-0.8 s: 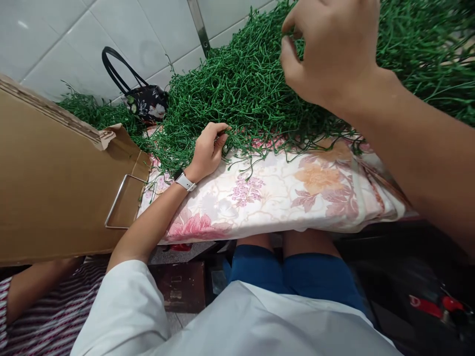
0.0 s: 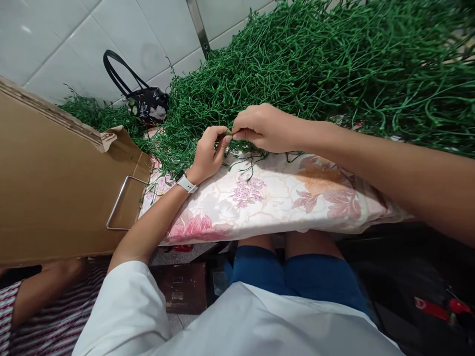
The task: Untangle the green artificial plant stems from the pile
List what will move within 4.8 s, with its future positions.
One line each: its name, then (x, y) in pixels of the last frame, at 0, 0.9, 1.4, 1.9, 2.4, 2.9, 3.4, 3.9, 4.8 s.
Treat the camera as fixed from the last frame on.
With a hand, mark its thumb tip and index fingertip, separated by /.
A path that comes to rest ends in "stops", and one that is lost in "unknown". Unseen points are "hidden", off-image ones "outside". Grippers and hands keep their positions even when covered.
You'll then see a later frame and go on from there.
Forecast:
green artificial plant stem: (232, 136) (241, 154) (243, 161) (246, 138) (302, 36) hidden hidden hidden hidden
small tangle of green stems: hidden hidden hidden hidden hidden (220, 133) (231, 141) (233, 147) (240, 163)
left hand: (229, 139)/(229, 136) (238, 155)/(229, 160) (244, 162)/(227, 169) (238, 152)/(217, 153) (233, 137)/(223, 137) (225, 127)/(220, 123) (231, 131)/(223, 125) (222, 128)/(219, 135) (220, 113)/(217, 138)
right hand: (238, 134)/(239, 141) (250, 143)/(250, 155) (248, 152)/(258, 161) (265, 129)/(261, 132) (290, 36)/(292, 31) (263, 83)/(261, 73) (235, 133)/(239, 136) (239, 137)/(241, 140) (238, 157)/(246, 150)

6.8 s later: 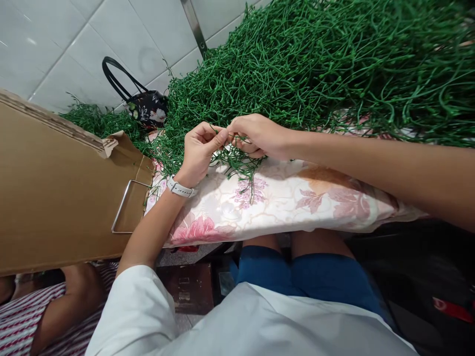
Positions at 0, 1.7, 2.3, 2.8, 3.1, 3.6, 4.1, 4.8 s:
small tangle of green stems: (239, 161) (248, 164) (246, 168) (258, 117) (257, 103) (262, 104) (265, 93) hidden
green artificial plant stem: (220, 133) (176, 107) (162, 105) (165, 107) (165, 114) (218, 157) hidden hidden
left hand: (231, 133)/(220, 139) (180, 106)/(178, 103) (160, 103)/(156, 100) (154, 103)/(152, 102) (154, 104)/(154, 100) (236, 164)/(226, 159) unknown

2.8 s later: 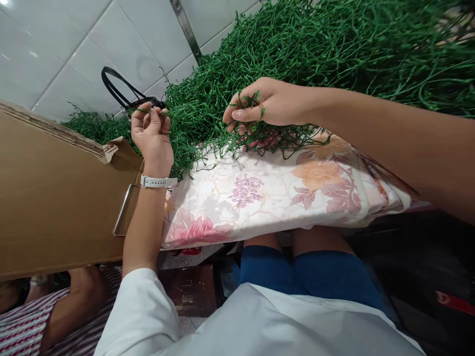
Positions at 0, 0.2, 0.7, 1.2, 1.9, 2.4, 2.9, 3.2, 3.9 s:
small tangle of green stems: (251, 119) (250, 106) (253, 107) (255, 96) hidden hidden hidden hidden hidden
green artificial plant stem: (162, 113) (162, 120) (214, 158) hidden hidden hidden hidden hidden hidden
green artificial plant stem: hidden hidden hidden hidden (208, 141) (223, 111) (235, 20) (235, 58) outside
left hand: (151, 109)/(149, 108) (151, 110)/(151, 106) (232, 165)/(223, 160) unknown
right hand: (226, 123)/(231, 126) (226, 112)/(233, 113) (221, 116)/(233, 113) (222, 106)/(240, 105) (220, 137)/(212, 109) (225, 100)/(235, 108) (253, 30)/(255, 36) (246, 57)/(250, 61) outside

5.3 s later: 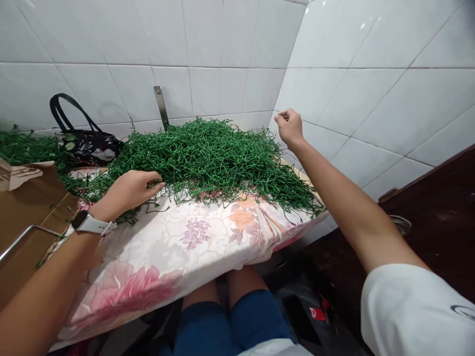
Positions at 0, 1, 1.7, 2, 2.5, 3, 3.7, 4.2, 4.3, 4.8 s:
tangled bunch of green stems: hidden (183, 188) (174, 195) (181, 196) (166, 201) (174, 197) (174, 204) (164, 225) (162, 228) (153, 230)
green artificial plant stem: hidden hidden hidden hidden hidden (187, 187) (182, 183) (187, 199) (188, 201) (183, 199)
left hand: (165, 185)/(160, 184) (172, 194)/(171, 177) (175, 192)/(174, 182) (176, 201)/(177, 195) (172, 181)/(168, 192) (178, 187)/(172, 191) (180, 192)/(170, 198) (178, 209)/(168, 215) (178, 212)/(169, 218) (173, 206)/(158, 213)
right hand: (274, 119)/(273, 119) (188, 177)/(194, 181) (178, 187)/(177, 187) (180, 183)/(186, 185) (184, 197)/(178, 176) (178, 188)/(181, 192) (180, 185)/(180, 189) (179, 206)/(186, 211) (181, 211)/(188, 215) (188, 220)/(195, 224)

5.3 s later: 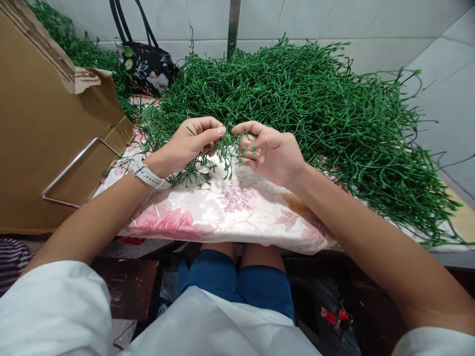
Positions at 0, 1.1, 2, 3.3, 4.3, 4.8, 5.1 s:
tangled bunch of green stems: (204, 163) (204, 177) (190, 170) (202, 181) (195, 172) (194, 179) (193, 182)
green artificial plant stem: (241, 145) (231, 152) (331, 93) hidden hidden hidden hidden
green artificial plant stem: hidden hidden hidden hidden hidden (229, 170) (221, 176)
left hand: (233, 131)/(220, 138) (232, 150)/(218, 154) (211, 111)/(207, 118) (238, 163)/(223, 159) (234, 143)/(221, 142) (242, 157)/(225, 153) (242, 165)/(225, 160)
right hand: (246, 145)/(238, 133) (238, 155)/(244, 166) (338, 63)/(342, 61) (233, 165)/(240, 168) (297, 83)/(300, 88) (226, 157)/(238, 162) (228, 171)/(240, 173)

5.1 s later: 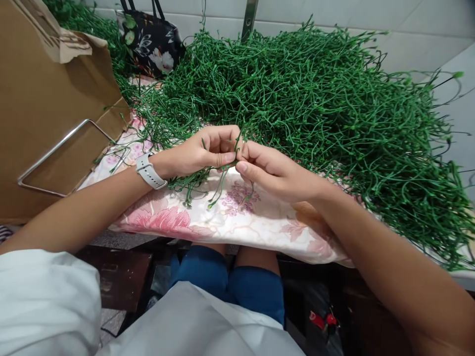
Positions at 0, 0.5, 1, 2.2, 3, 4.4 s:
tangled bunch of green stems: (193, 180) (190, 185) (180, 164) (191, 175) (192, 182) (187, 178)
green artificial plant stem: (226, 176) (243, 186) (264, 184) hidden hidden hidden
green artificial plant stem: hidden hidden hidden (234, 151) (236, 166) (316, 113)
left hand: (253, 166)/(232, 157) (249, 178)/(228, 168) (227, 92)/(199, 113) (248, 141)/(232, 142) (255, 146)/(227, 139) (239, 118)/(222, 128)
right hand: (234, 172)/(247, 174) (238, 175)/(241, 183) (244, 163)/(263, 180) (236, 156)/(242, 159) (245, 166)/(248, 170) (309, 85)/(305, 99)

